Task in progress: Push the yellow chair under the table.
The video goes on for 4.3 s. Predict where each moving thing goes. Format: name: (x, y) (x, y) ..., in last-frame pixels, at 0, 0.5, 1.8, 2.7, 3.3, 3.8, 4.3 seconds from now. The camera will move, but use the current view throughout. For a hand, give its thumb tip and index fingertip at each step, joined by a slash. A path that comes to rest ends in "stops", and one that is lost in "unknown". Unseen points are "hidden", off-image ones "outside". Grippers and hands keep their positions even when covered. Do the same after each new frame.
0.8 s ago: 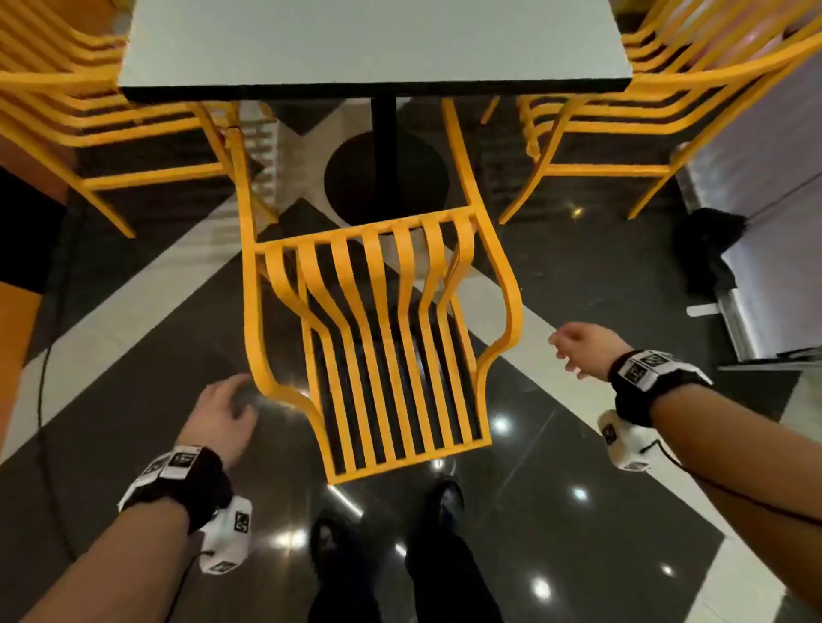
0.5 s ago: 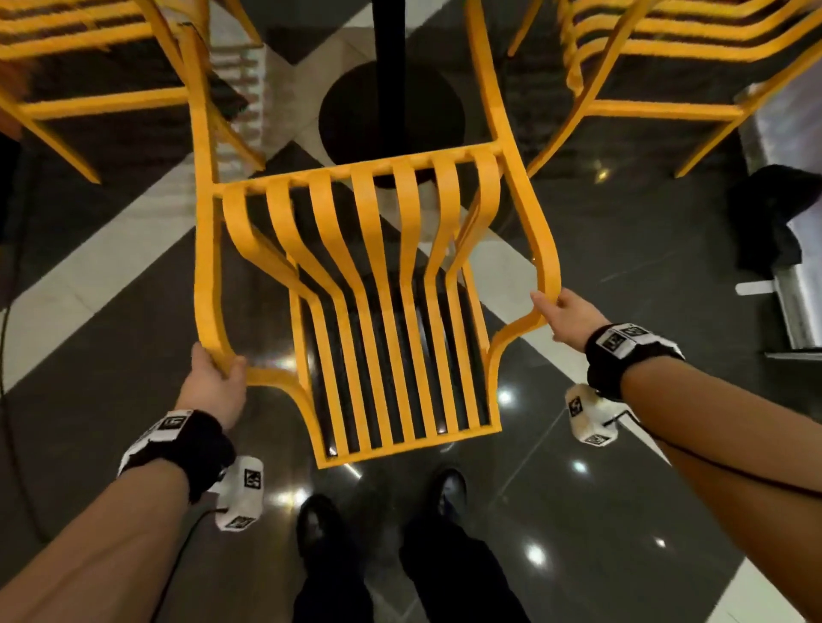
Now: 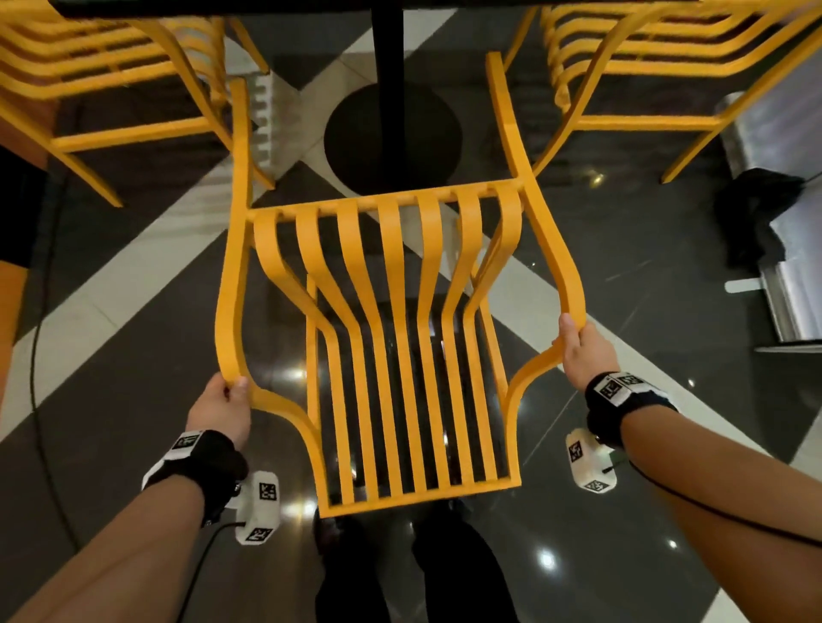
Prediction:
yellow slatted armchair: (398, 321) (412, 359) (413, 296) (388, 310) (400, 250) (399, 227) (388, 175)
left hand: (239, 376)/(245, 386) (221, 271)/(221, 250) (251, 485)/(237, 493) (133, 484)/(165, 483) (207, 388)/(223, 358) (212, 342)/(222, 334) (194, 203)/(206, 213)
right hand: (565, 314)/(564, 340) (637, 228)/(646, 281) (509, 490)/(535, 481) (535, 556)/(528, 483) (588, 379)/(593, 367) (588, 324)/(594, 323) (547, 192)/(537, 183)

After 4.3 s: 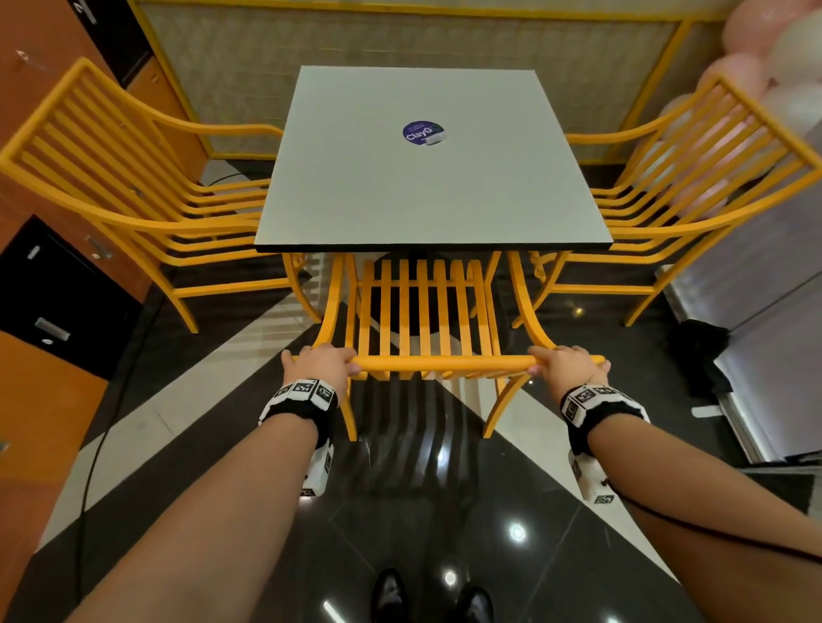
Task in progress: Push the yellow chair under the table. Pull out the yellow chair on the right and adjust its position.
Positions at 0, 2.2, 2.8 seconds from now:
yellow slatted armchair: (424, 328) (480, 322) (480, 322)

